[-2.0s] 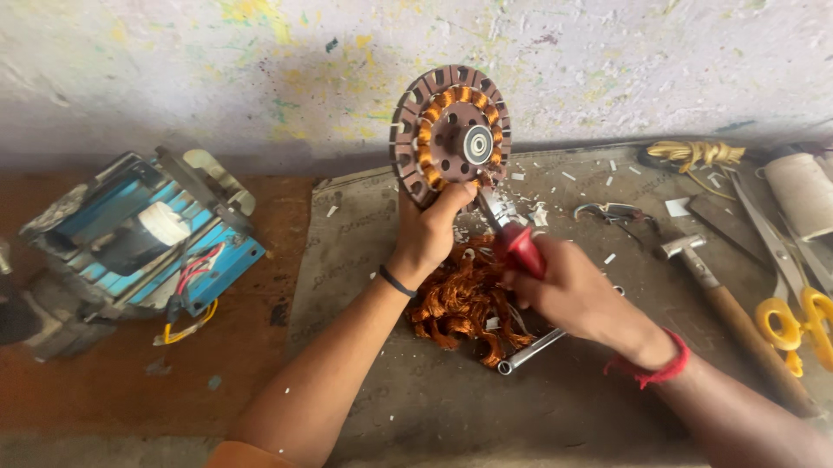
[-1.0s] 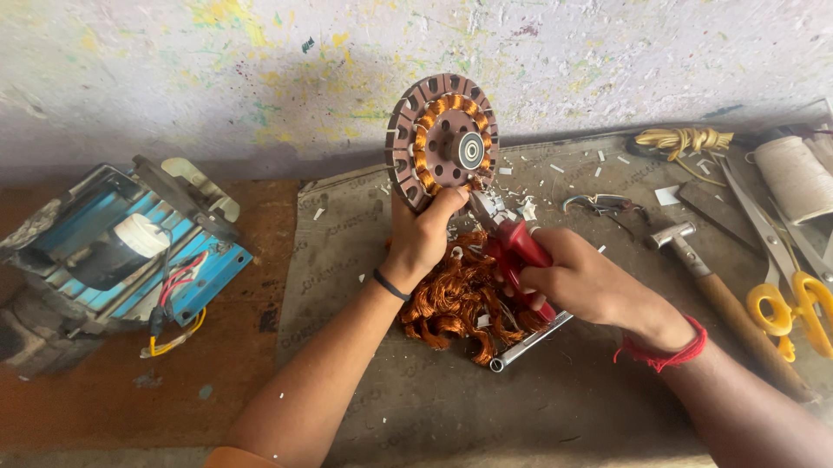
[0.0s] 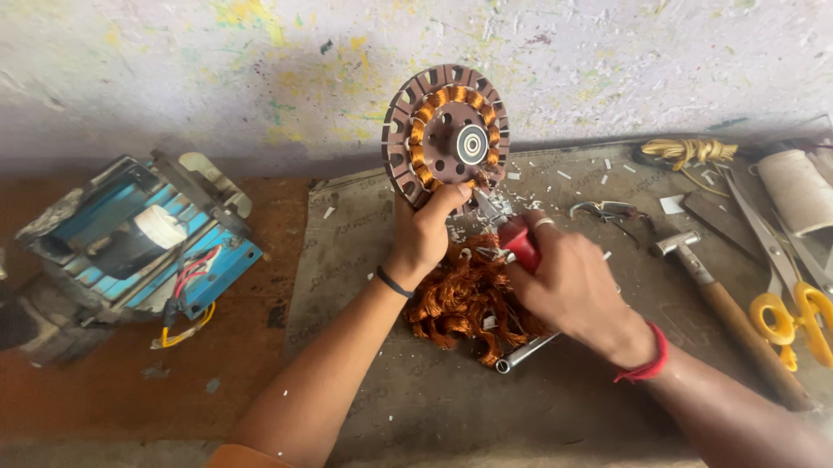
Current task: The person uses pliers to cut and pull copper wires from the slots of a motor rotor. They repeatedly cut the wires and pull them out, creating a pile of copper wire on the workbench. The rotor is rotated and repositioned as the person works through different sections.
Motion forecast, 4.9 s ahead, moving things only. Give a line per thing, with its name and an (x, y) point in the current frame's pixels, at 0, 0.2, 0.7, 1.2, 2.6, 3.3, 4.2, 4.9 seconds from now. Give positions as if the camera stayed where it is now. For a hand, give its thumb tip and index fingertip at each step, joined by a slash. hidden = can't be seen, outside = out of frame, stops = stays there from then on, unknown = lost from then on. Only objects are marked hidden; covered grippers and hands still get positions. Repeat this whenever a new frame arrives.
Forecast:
round motor rotor with copper windings: (446, 138) (438, 139) (439, 142) (450, 144) (440, 138) (439, 139) (455, 145) (410, 127)
red-handled cutting pliers: (514, 237) (511, 234) (509, 242) (516, 246) (501, 237) (515, 244) (517, 245) (481, 206)
left hand: (459, 188)/(466, 177) (450, 184)/(454, 166) (451, 185)/(455, 175) (460, 192)/(466, 162) (451, 186)/(455, 166) (453, 187)/(456, 169) (469, 192)/(476, 172) (429, 159)/(428, 151)
right hand: (521, 264)/(519, 238) (530, 278)/(513, 243) (535, 278)/(523, 271) (540, 281)/(529, 275) (487, 273)/(502, 257) (530, 272)/(528, 275) (506, 279)/(507, 271) (470, 235)/(479, 240)

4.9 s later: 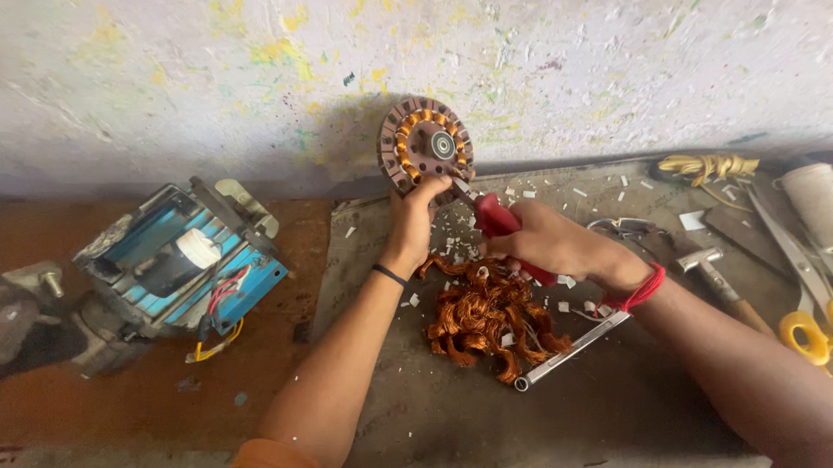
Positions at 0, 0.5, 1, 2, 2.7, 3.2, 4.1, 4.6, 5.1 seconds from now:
round motor rotor with copper windings: (426, 147) (419, 139) (422, 143) (413, 141) (429, 147) (413, 142) (401, 148) (412, 146) (408, 148)
red-handled cutting pliers: (496, 221) (491, 215) (500, 224) (491, 220) (501, 232) (488, 219) (525, 190) (519, 169) (512, 178)
left hand: (444, 177)/(444, 169) (435, 174)/(449, 159) (438, 177)/(438, 176) (431, 179)/(438, 161) (449, 188)/(452, 164) (432, 184)/(433, 171) (415, 175)/(410, 168) (440, 181)/(427, 162) (438, 183)/(425, 165)
right hand: (485, 250)/(494, 255) (501, 243)/(511, 238) (510, 250)/(514, 258) (508, 246)/(514, 244) (493, 253)/(493, 257) (508, 239)/(502, 205) (541, 214)/(538, 189) (537, 187)/(521, 120) (510, 200)/(511, 134)

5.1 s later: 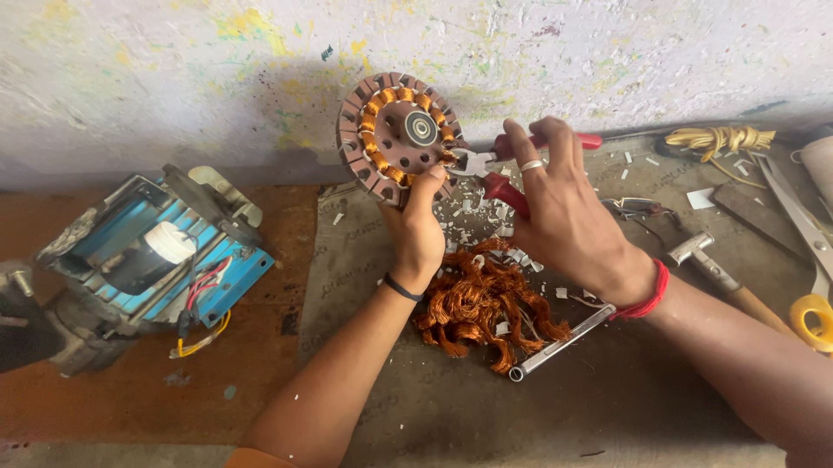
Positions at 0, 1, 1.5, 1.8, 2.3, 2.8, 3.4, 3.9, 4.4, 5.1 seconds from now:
round motor rotor with copper windings: (401, 135) (402, 140) (401, 139) (401, 142) (418, 131) (399, 132) (409, 129) (411, 131) (431, 133) (449, 139)
red-handled cutting pliers: (510, 166) (515, 162) (510, 159) (509, 161) (531, 177) (532, 199) (489, 231) (473, 238) (490, 230) (512, 230)
left hand: (432, 173)/(419, 153) (433, 186)/(430, 172) (427, 181)/(418, 158) (441, 183)/(425, 154) (447, 179)/(443, 162) (411, 143)/(430, 122) (421, 148)/(446, 143) (421, 148)/(456, 132) (439, 152)/(484, 148) (411, 139)/(466, 137)
right hand: (508, 189)/(508, 119) (506, 178)/(511, 107) (517, 170)/(506, 103) (522, 182)/(512, 107) (530, 210)/(517, 200) (539, 169)/(504, 182) (507, 235)/(457, 205) (500, 264)/(437, 213) (491, 234)/(459, 211) (491, 250)/(484, 216)

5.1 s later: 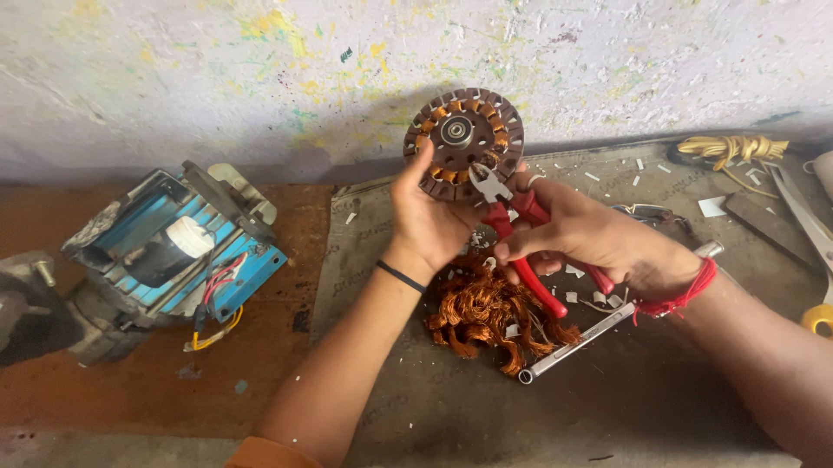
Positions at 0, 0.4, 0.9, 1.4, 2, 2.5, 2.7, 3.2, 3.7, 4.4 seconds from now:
round motor rotor with copper windings: (462, 140) (462, 142) (423, 121) (437, 124) (415, 127) (423, 131) (422, 132) (424, 135) (433, 133) (429, 128)
red-handled cutting pliers: (523, 231) (533, 230) (517, 229) (516, 225) (545, 212) (586, 179) (545, 195) (515, 232) (516, 224) (510, 224)
left hand: (425, 140)/(479, 139) (435, 149)/(465, 143) (399, 142)/(426, 126) (418, 147)/(439, 116) (402, 135)/(417, 122) (409, 138)/(416, 126) (409, 136)/(422, 125) (417, 138)/(424, 129) (427, 140)/(426, 126) (426, 139)/(419, 121)
right hand: (502, 252)/(495, 218) (518, 253)/(503, 204) (532, 246)/(484, 202) (537, 239)/(485, 209) (562, 226)/(514, 177) (579, 149)/(571, 154) (551, 207)/(511, 188) (527, 237)/(518, 234) (526, 230)/(525, 233) (489, 251)/(493, 254)

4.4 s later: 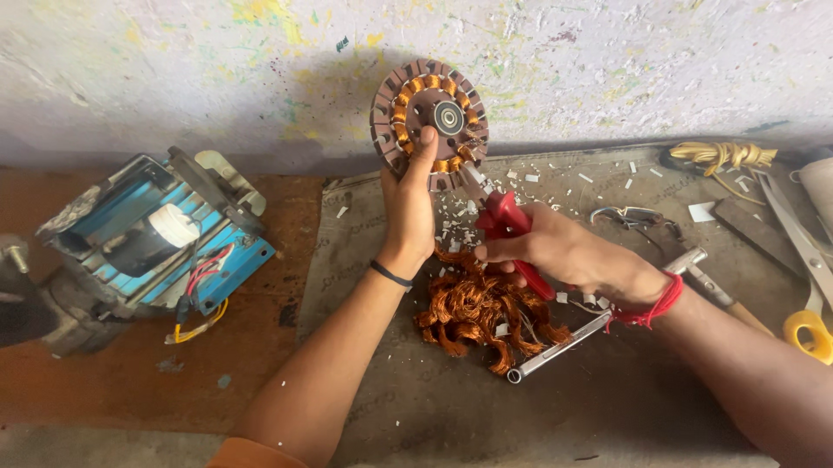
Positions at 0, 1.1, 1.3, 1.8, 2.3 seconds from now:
round motor rotor with copper windings: (429, 124) (423, 123) (420, 121) stops
left hand: (426, 135)/(419, 116) (427, 137)/(420, 116) (424, 136)/(416, 114) (415, 134)/(404, 109) (424, 141)/(412, 115)
right hand: (485, 251)/(488, 254) (500, 243)/(492, 252) (484, 250)/(499, 259) (507, 262)/(489, 247) (504, 258)/(495, 261)

